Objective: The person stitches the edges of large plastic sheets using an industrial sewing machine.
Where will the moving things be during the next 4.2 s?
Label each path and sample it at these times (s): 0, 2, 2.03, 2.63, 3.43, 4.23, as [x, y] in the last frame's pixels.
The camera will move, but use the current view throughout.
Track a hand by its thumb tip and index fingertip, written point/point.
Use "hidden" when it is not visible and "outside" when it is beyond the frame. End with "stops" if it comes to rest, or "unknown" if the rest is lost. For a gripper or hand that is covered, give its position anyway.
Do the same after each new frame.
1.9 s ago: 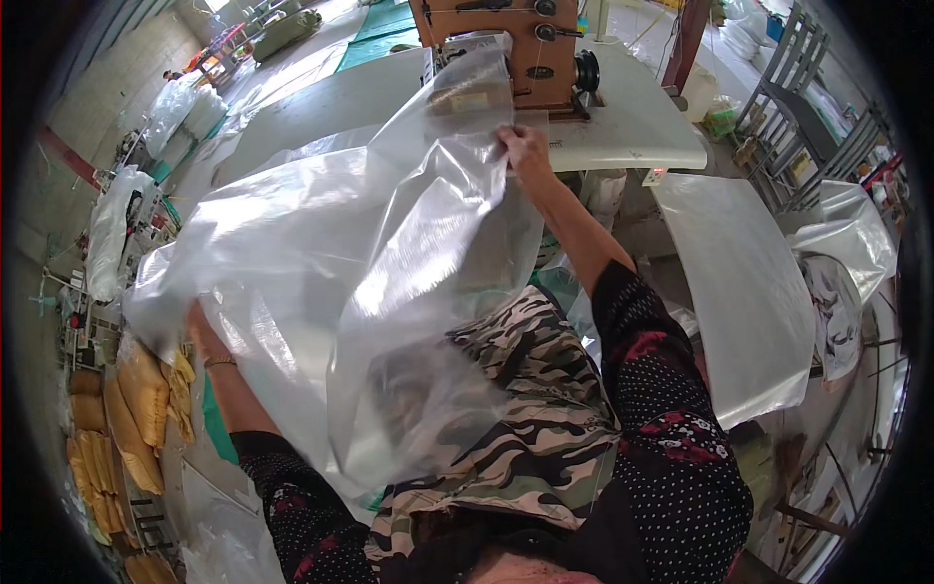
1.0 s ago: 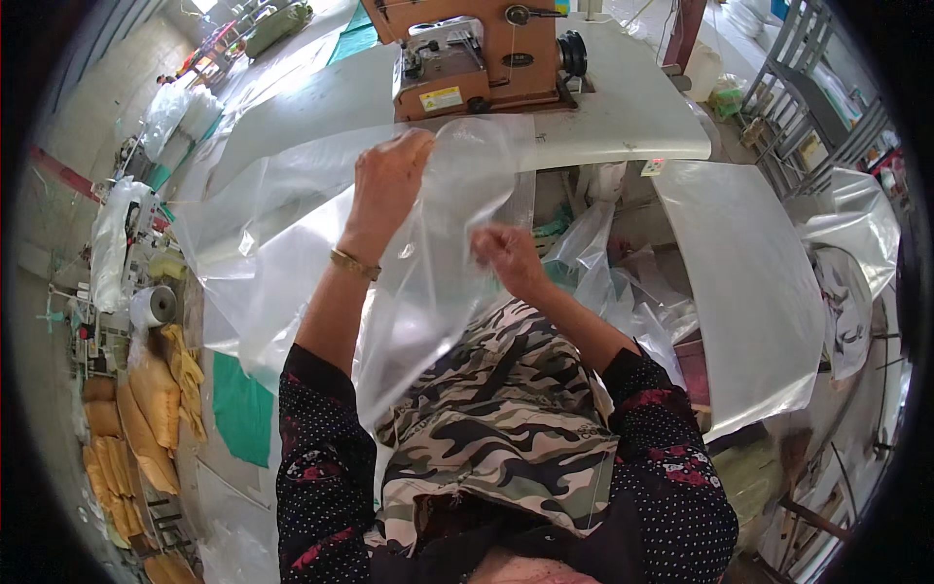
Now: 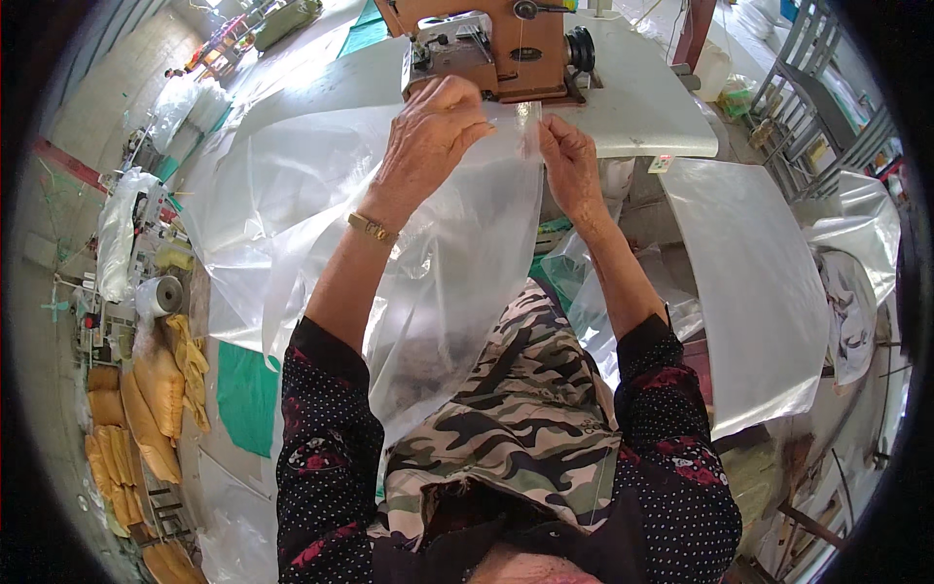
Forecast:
large translucent plastic sheet: [394, 248] [393, 265] [393, 264] [385, 269] [379, 271] [370, 247]
left hand: [492, 127]/[479, 119] [479, 114]/[455, 119] [479, 114]/[454, 119] [471, 109]/[446, 124] [446, 94]/[433, 100] [441, 79]/[419, 97]
right hand: [532, 126]/[526, 143] [492, 193]/[491, 205] [493, 193]/[491, 205] [476, 171]/[474, 121] [474, 204]/[485, 158] [445, 104]/[456, 126]

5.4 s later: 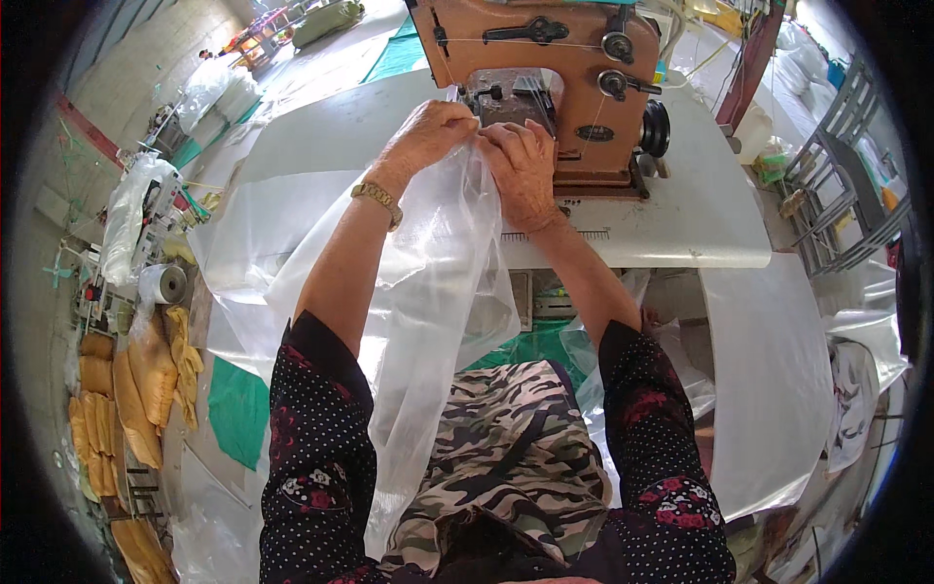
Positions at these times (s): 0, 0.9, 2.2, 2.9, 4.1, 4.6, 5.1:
large translucent plastic sheet: [401, 285] [403, 273] [397, 271] [400, 278] [359, 323] [349, 370] [338, 406]
left hand: [474, 124]/[466, 131] [443, 136]/[438, 138] [447, 119]/[446, 119] [448, 112]/[445, 111] [424, 381]/[422, 364] [364, 379]/[367, 375] [311, 356]/[309, 340]
right hand: [489, 166]/[478, 137] [471, 168]/[470, 152] [471, 166]/[466, 146] [475, 162]/[469, 138] [500, 270]/[498, 251] [463, 343]/[468, 329] [440, 402]/[455, 405]

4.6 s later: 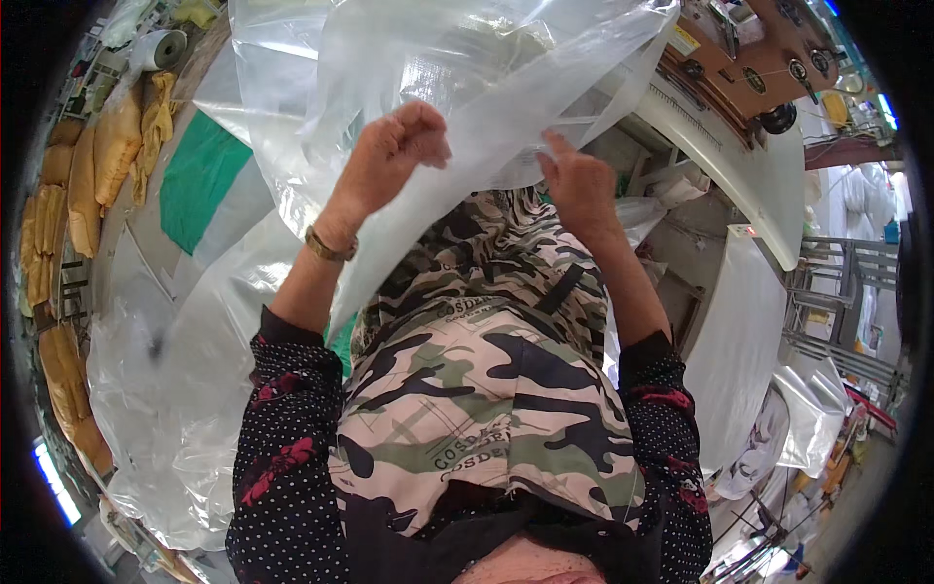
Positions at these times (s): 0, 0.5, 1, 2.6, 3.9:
large translucent plastic sheet: [409, 124] [411, 146] [416, 130] [413, 65] [409, 85]
left hand: [441, 134]/[445, 132] [441, 59]/[448, 41] [515, 192]/[514, 183] [473, 176]/[489, 163] [518, 169]/[518, 156]
right hand: [545, 156]/[552, 147] [527, 195]/[536, 207] [481, 228]/[492, 222] [531, 96]/[531, 95] [553, 141]/[569, 122]

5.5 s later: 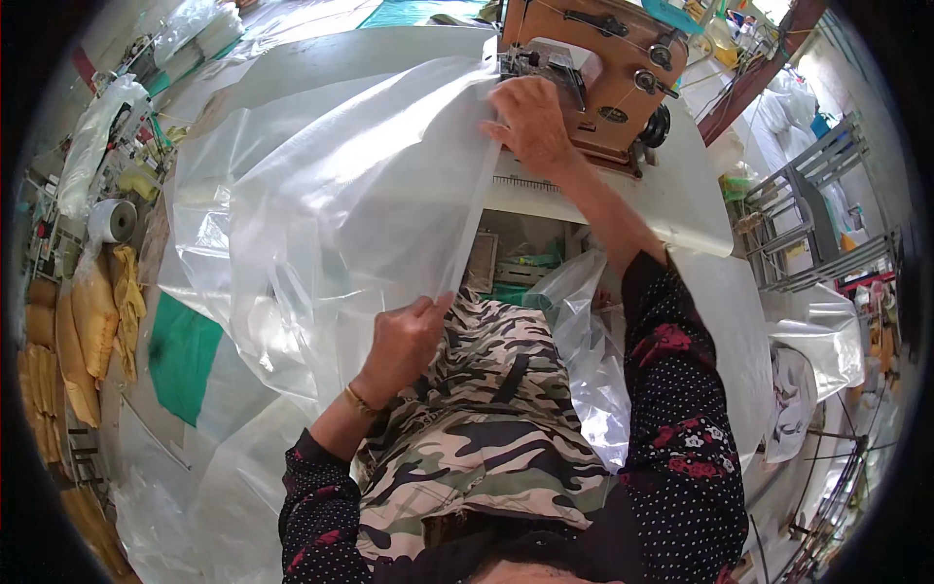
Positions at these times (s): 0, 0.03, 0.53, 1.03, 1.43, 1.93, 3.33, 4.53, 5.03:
large translucent plastic sheet: [343, 234] [348, 232] [360, 212] [379, 173] [373, 151] [364, 191] [336, 249] [336, 277] [332, 252]
left hand: [434, 319]/[449, 294] [438, 322]/[453, 294] [453, 319]/[469, 293] [451, 262]/[467, 243] [455, 179]/[466, 161] [441, 259]/[429, 236] [437, 259]/[427, 250] [431, 324]/[434, 314] [402, 310]/[400, 303]
right hand: [481, 133]/[493, 118] [482, 126]/[497, 112] [497, 123]/[496, 139] [483, 123]/[485, 141] [475, 123]/[474, 140] [476, 195]/[481, 198] [441, 298]/[451, 291] [436, 349]/[443, 347] [438, 316]/[446, 302]

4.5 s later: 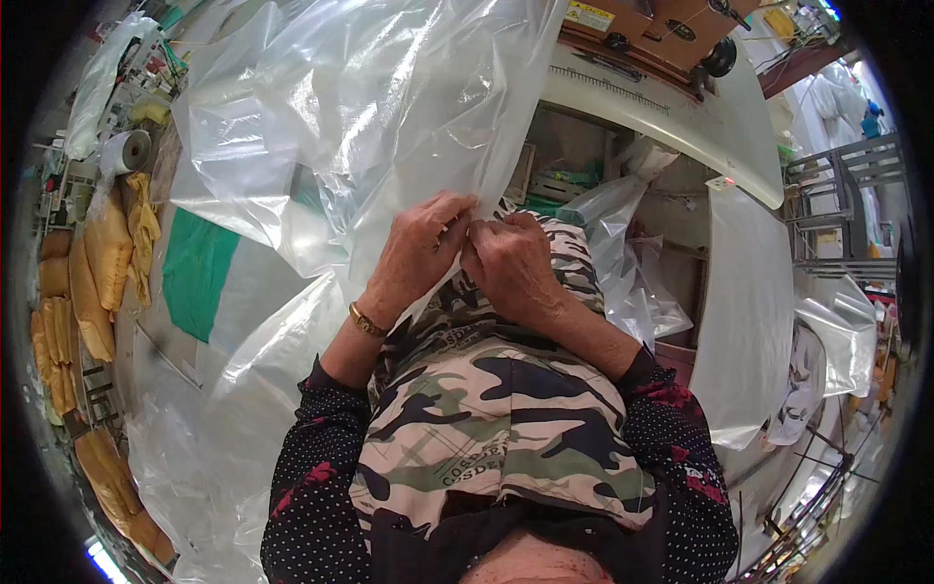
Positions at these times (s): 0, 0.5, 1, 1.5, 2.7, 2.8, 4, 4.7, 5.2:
large translucent plastic sheet: [358, 161] [355, 132] [325, 107] [358, 136] [350, 142] [349, 141] [384, 87] [384, 52] [398, 23]
left hand: [465, 217]/[469, 206] [433, 199]/[431, 191] [406, 203]/[431, 183] [435, 214]/[444, 195] [450, 194]/[448, 172] [449, 193]/[446, 173] [495, 205]/[504, 192] [506, 141]/[505, 141] [524, 59]/[518, 58]
right hand: [468, 247]/[475, 244] [474, 208]/[484, 194] [351, 154]/[340, 145] [476, 100]/[478, 85] [483, 138]/[484, 118] [482, 138]/[483, 118] [530, 40]/[553, 25] [543, 14]/[531, 25] [534, 4]/[529, 25]

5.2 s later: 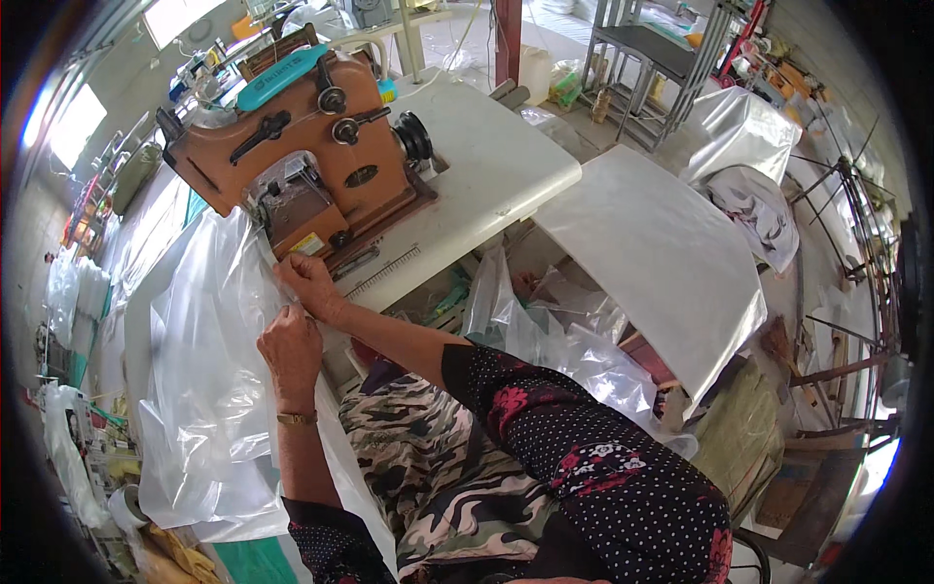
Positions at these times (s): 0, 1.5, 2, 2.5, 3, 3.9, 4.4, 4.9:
large translucent plastic sheet: [219, 372] [259, 423] [238, 400] [234, 395] [239, 385] [216, 422] [258, 432] [268, 444]
left hand: [303, 319]/[300, 321] [346, 418]/[308, 401] [336, 408]/[335, 407] [335, 419]/[332, 416] [338, 419]/[335, 414] [306, 425]/[302, 425] [346, 407]/[347, 411] [343, 412]/[349, 414]
right hand: [274, 266]/[287, 283] [380, 441]/[379, 448] [367, 459]/[375, 454] [364, 464]/[370, 457] [366, 460]/[374, 456] [220, 450]/[201, 443] [314, 334]/[315, 331] [347, 389]/[332, 393]

